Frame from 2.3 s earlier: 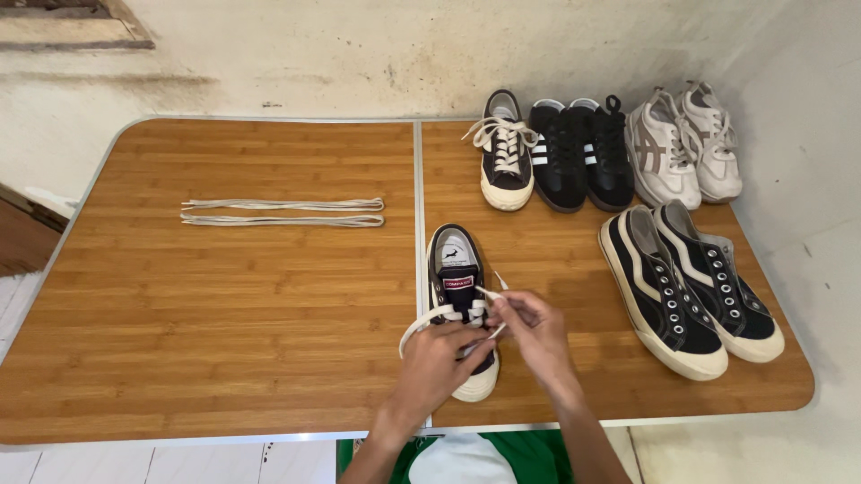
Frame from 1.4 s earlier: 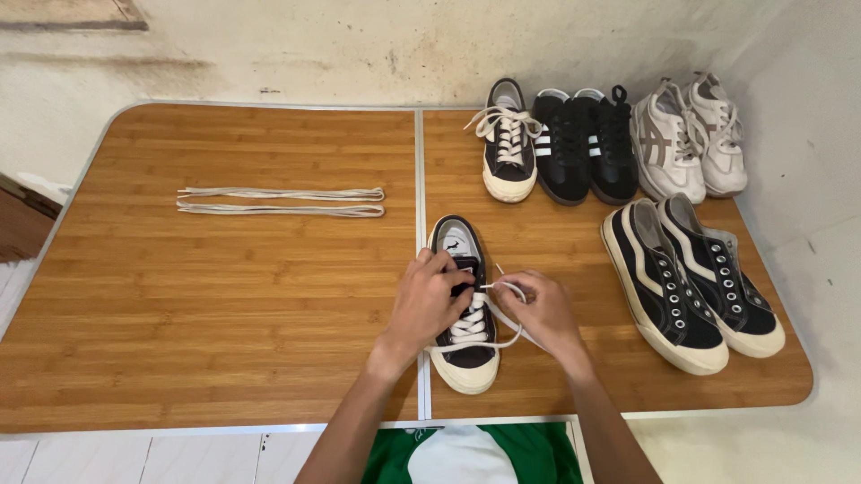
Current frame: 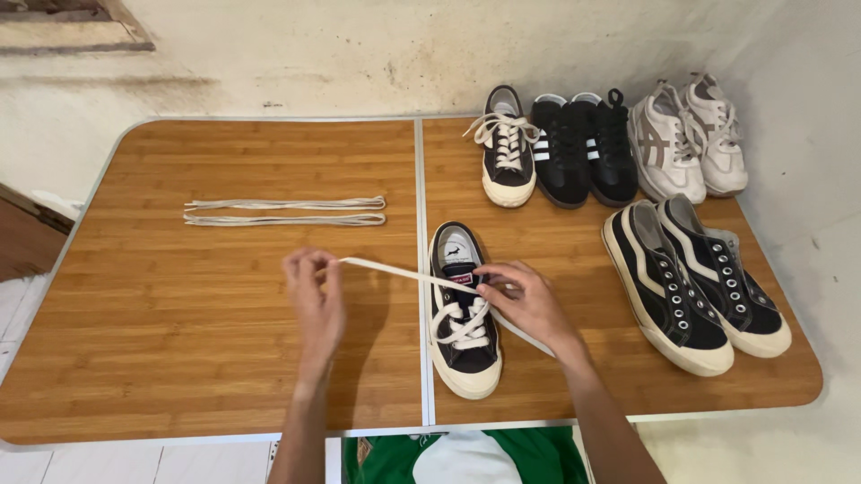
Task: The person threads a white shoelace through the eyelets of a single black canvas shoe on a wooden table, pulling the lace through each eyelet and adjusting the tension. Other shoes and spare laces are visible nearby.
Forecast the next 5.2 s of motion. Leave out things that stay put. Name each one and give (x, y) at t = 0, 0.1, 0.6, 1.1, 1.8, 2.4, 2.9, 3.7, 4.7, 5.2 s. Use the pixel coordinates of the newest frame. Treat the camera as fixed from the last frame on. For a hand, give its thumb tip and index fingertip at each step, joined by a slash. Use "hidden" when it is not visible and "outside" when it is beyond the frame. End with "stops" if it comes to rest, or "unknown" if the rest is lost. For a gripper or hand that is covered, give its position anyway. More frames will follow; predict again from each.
white shoelace: (460, 304) (460, 303) (468, 319) (467, 306) (465, 316) (469, 312) (469, 312) (464, 309) (469, 311) (492, 292)
left hand: (333, 262)/(336, 264) (331, 265)/(334, 268) (471, 295)/(463, 279) (407, 264)/(411, 264) (454, 292)/(448, 276) (456, 289)/(453, 282) (454, 291)/(451, 284) (435, 285)/(433, 282) (469, 289)/(467, 277) (464, 283)/(470, 271)
right hand: (479, 292)/(475, 275) (479, 292)/(474, 274) (478, 286)/(473, 273) (481, 285)/(477, 273) (484, 306)/(482, 286) (482, 314)/(483, 304) (494, 317)/(496, 308) (481, 317)/(481, 298) (472, 304)/(473, 283) (574, 248)/(574, 245)

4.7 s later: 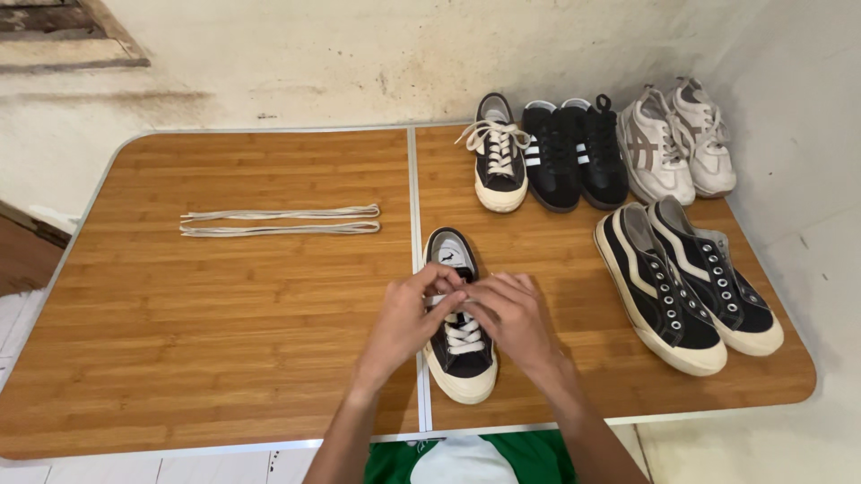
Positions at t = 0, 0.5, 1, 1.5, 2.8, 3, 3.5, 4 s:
white shoelace: (461, 317) (485, 298) (477, 306) (478, 310) (460, 308) (458, 307) (469, 314) (475, 310)
left hand: (461, 295)/(459, 284) (457, 289)/(463, 277) (467, 313)/(467, 298) (473, 333)/(475, 308) (402, 298)/(400, 292) (399, 296)/(394, 286) (448, 315)/(459, 303) (475, 332)/(470, 306)
right hand: (465, 310)/(465, 289) (566, 253)/(566, 250) (495, 318)/(497, 304) (492, 331)/(494, 328) (513, 316)/(508, 316) (519, 313)/(514, 312) (485, 319)/(477, 315) (493, 318)/(491, 317)

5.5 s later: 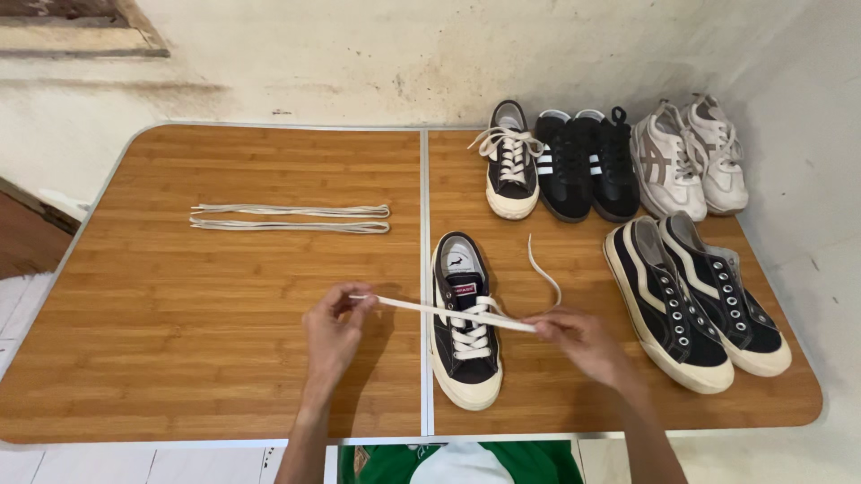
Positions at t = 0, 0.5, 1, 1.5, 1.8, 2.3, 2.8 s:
left hand: (368, 299)/(367, 287) (442, 314)/(443, 299) (445, 319)/(446, 298) (436, 319)/(439, 300) (422, 312)/(423, 298) (430, 307)/(429, 300) (442, 307)/(439, 299)
right hand: (539, 328)/(529, 327) (455, 325)/(448, 297) (453, 317)/(451, 308) (461, 324)/(454, 313) (478, 342)/(477, 340) (458, 310)/(458, 298) (456, 310)/(455, 298)

